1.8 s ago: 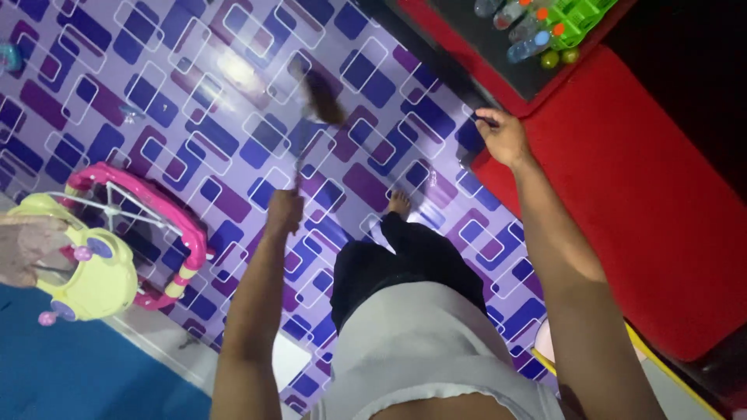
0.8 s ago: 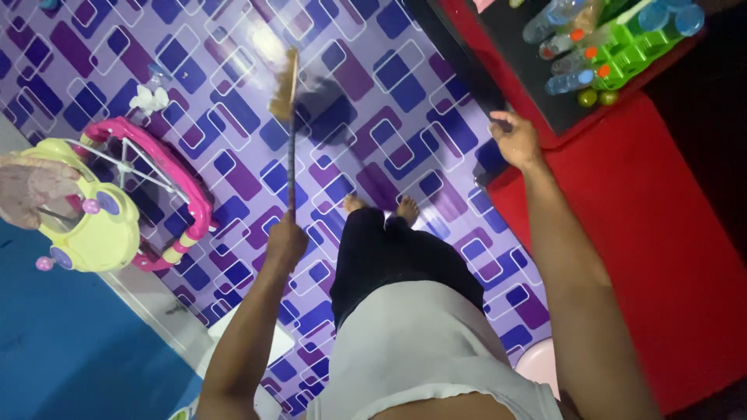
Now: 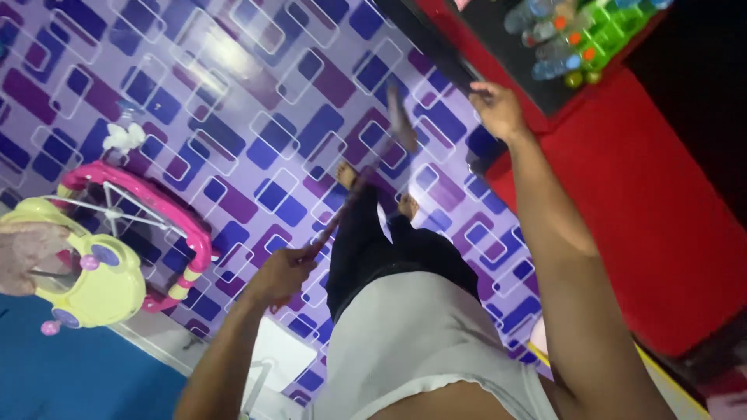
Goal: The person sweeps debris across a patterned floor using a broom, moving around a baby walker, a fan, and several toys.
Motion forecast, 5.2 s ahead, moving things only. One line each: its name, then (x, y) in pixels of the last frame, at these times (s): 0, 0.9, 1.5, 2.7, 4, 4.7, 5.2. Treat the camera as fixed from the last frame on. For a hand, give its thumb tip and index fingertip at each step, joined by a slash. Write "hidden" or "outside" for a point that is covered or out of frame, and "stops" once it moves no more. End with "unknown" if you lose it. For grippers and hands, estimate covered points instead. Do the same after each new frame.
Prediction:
broom with red handle: (368, 173) (268, 156) (261, 69) outside outside outside outside
left hand: (315, 262)/(319, 252) (288, 228)/(285, 220) (280, 138)/(278, 141) outside outside outside outside
right hand: (473, 98)/(474, 86) (460, 126)/(461, 114) (367, 54)/(366, 41) outside outside outside outside

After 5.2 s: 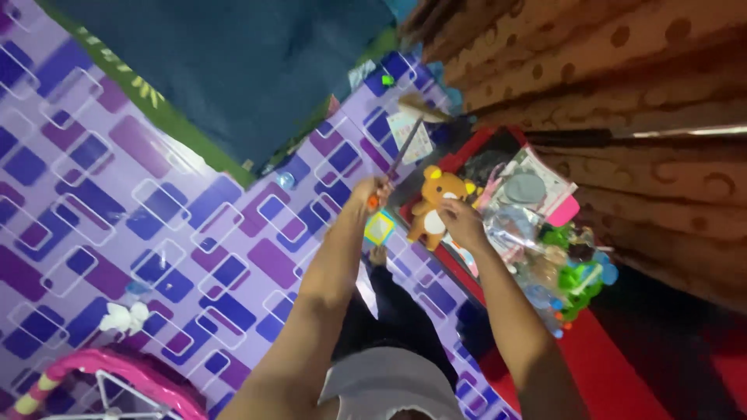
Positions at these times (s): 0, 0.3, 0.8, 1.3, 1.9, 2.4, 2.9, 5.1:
broom with red handle: (409, 140) (359, 168) (382, 184) (300, 261) (297, 303) (213, 381) (168, 330) outside
small light blue ball: (286, 181) (286, 181) (286, 181) (219, 367) outside outside stops
left hand: (386, 175)/(387, 178) (354, 219)/(358, 224) (368, 253)/(362, 248) (314, 319)/(314, 325) (308, 374)/(306, 366) outside (220, 355)/(229, 357) outside
right hand: (439, 210)/(441, 201) (424, 211)/(422, 199) (426, 208)/(423, 197) (410, 230)/(405, 217) (344, 232)/(337, 221) (246, 245)/(237, 234) (126, 220)/(105, 210) outside

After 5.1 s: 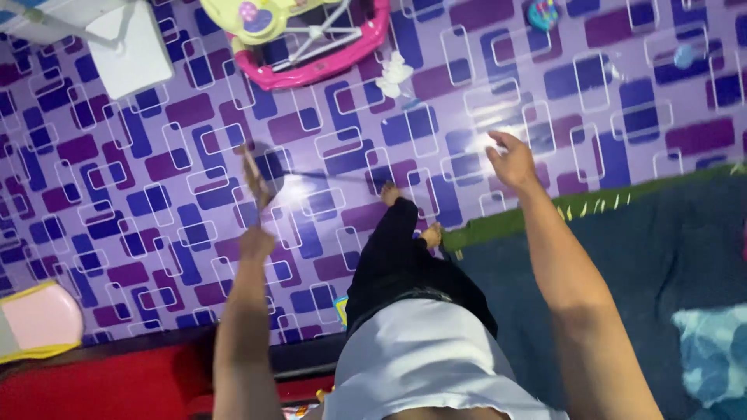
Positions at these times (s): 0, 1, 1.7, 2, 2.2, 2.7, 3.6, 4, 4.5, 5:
broom with red handle: (257, 198) (250, 160) (396, 127) (273, 160) (328, 172) (301, 111) (120, 49) outside outside outside
left hand: (267, 230)/(261, 230) (246, 236)/(244, 213) (359, 192)/(355, 187) (261, 244)/(265, 219) (311, 224)/(319, 213) (254, 190)/(264, 187) (132, 85)/(140, 96) (53, 32)/(55, 36) outside outside
right hand: (487, 148)/(490, 132) (417, 87)/(418, 76) (386, 78)/(389, 68) (394, 68)/(395, 59) (397, 74)/(399, 65) (415, 46)/(416, 37) outside outside outside outside

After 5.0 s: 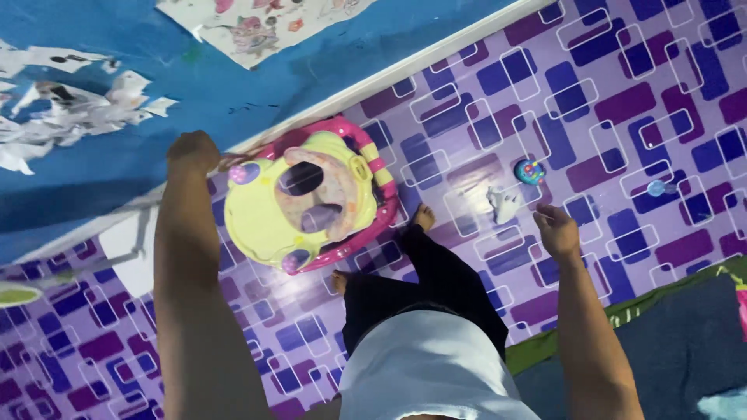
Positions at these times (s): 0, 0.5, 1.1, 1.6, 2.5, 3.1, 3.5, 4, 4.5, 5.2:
broom with red handle: (236, 160) (265, 171) (349, 123) (465, 112) (482, 222) (452, 361) outside outside (179, 407) (159, 306)
yellow and pink baby walker: (309, 196) (309, 196) (309, 196) (309, 196) (309, 196) (309, 196) (309, 196) (309, 196) (347, 202) (334, 216)
left hand: (218, 152)/(205, 150) (240, 203)/(236, 203) (330, 149)/(327, 147) (410, 164)/(410, 161) (435, 292)/(434, 289) outside outside outside outside (121, 363)/(129, 347)
right hand: (537, 214)/(541, 206) (528, 168)/(531, 160) (528, 185)/(529, 177) (523, 178)/(525, 172) (531, 228)/(531, 221) (487, 251)/(487, 241) (422, 284)/(421, 274) (345, 317)/(343, 306) (297, 304)/(301, 289) (297, 318)/(308, 306)

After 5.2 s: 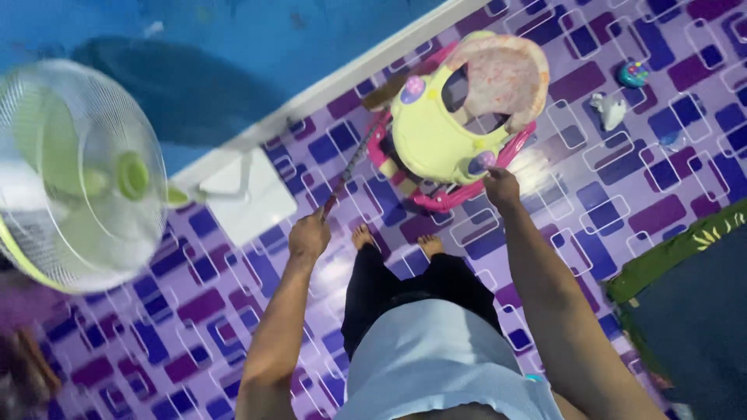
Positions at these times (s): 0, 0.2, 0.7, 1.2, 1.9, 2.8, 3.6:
broom with red handle: (356, 157) (341, 141) (348, 99) (368, 125) (391, 192) (453, 259) (367, 261)
yellow and pink baby walker: (461, 117) (458, 117) (458, 117) (458, 117) (458, 117) (554, 180) (559, 177)
left hand: (321, 220)/(322, 209) (308, 188)/(310, 184) (289, 146)/(296, 137) (306, 178)/(311, 163) (327, 246)/(330, 225) (383, 297)/(387, 282) (311, 300)/(305, 312)
right hand: (483, 174)/(488, 166) (480, 191)/(490, 182) (482, 204)/(499, 192) (506, 212)/(528, 189) (524, 251)/(546, 229) (535, 264)/(550, 249) (521, 249)/(524, 238)

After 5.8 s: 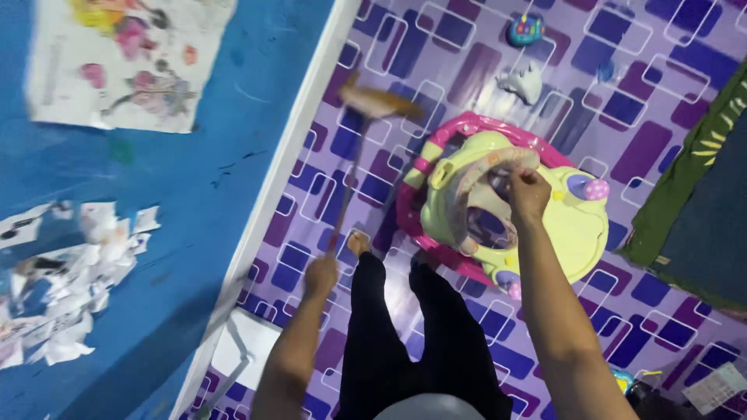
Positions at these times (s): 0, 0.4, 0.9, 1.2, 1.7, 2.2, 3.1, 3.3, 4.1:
broom with red handle: (353, 175) (313, 195) (312, 141) outside outside (589, 37) (543, 109) (532, 126) (514, 166)
yellow and pink baby walker: (500, 208) (485, 220) (495, 207) (517, 193) (530, 198) (487, 221) (412, 231) (400, 236) (344, 258)
left hand: (334, 254)/(329, 252) (273, 294)/(272, 305) (273, 210)/(266, 222) (331, 68)/(319, 81) outside outside outside outside (495, 27)/(494, 20)
right hand: (513, 169)/(513, 173) (485, 201)/(481, 192) (458, 180)/(471, 202) (454, 163)/(474, 192) (462, 176)/(456, 204) (438, 171)/(425, 196) (384, 168)/(376, 186) (375, 174)/(371, 191) (339, 201)/(349, 211)

